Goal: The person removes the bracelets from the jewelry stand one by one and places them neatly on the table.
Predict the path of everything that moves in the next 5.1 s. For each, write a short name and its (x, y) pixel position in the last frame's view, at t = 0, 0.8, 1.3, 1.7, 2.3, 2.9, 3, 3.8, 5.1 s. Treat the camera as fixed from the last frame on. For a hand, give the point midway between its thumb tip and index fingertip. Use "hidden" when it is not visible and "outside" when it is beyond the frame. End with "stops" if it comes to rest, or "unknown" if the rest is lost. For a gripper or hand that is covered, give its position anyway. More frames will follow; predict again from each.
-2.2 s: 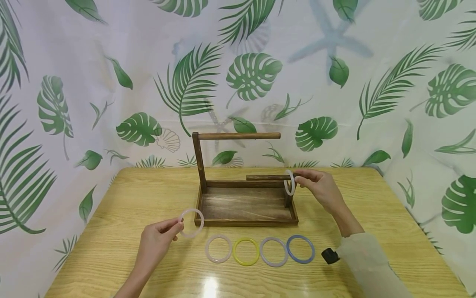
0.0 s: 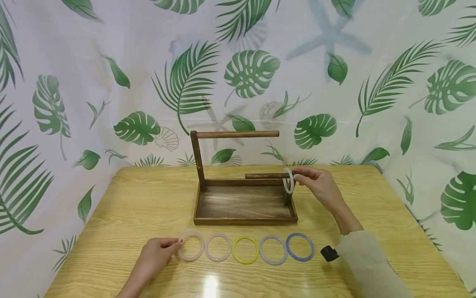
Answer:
left hand: (194, 235) (194, 236) (193, 235) (194, 229) (201, 217) (216, 207) (219, 206) (243, 196) (270, 187)

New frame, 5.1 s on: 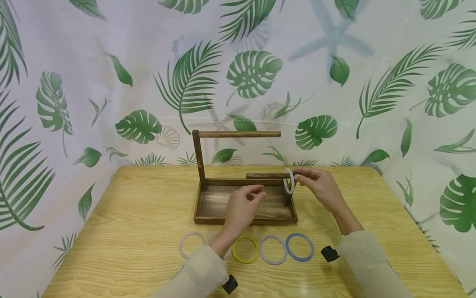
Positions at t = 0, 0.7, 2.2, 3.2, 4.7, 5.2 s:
white bangle: (289, 180) (289, 180) (291, 181) (287, 181) (276, 183) (271, 182)
left hand: (271, 187) (284, 184) (299, 184) (291, 182) (275, 180) (270, 180)

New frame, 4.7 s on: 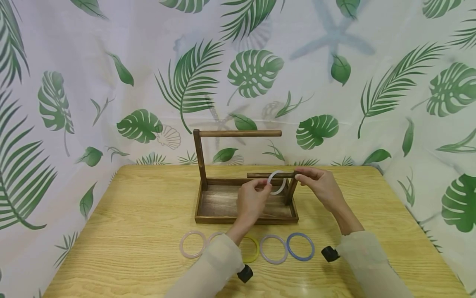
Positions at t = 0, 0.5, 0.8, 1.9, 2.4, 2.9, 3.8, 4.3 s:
white bangle: (277, 182) (272, 182) (270, 183) (260, 182) (257, 182) (252, 182) (248, 182) (243, 183)
left hand: (275, 180) (271, 180) (268, 180) (260, 180) (257, 180) (253, 180) (247, 179) (243, 179)

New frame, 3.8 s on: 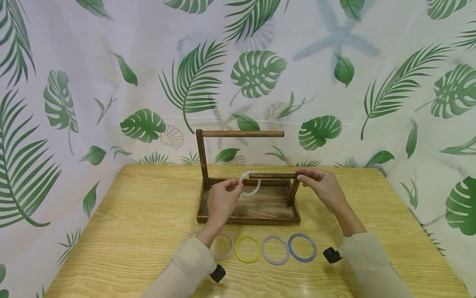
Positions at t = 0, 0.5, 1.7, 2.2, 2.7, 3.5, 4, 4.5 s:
white bangle: (250, 182) (245, 183) (228, 182) (219, 183) (208, 185) (195, 191) (188, 196) (180, 202)
left hand: (249, 179) (245, 179) (229, 180) (222, 181) (211, 182) (199, 189) (193, 193) (185, 198)

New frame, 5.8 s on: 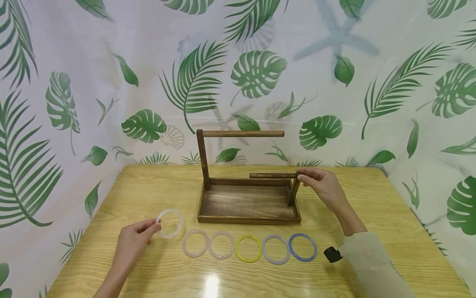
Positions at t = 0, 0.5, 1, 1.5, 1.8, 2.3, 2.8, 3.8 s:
white bangle: (170, 223) (168, 229) (167, 233) (168, 237) (168, 239) stops
left hand: (174, 216) (173, 220) (172, 224) (173, 229) (174, 230) (174, 230) (174, 232) (170, 224)

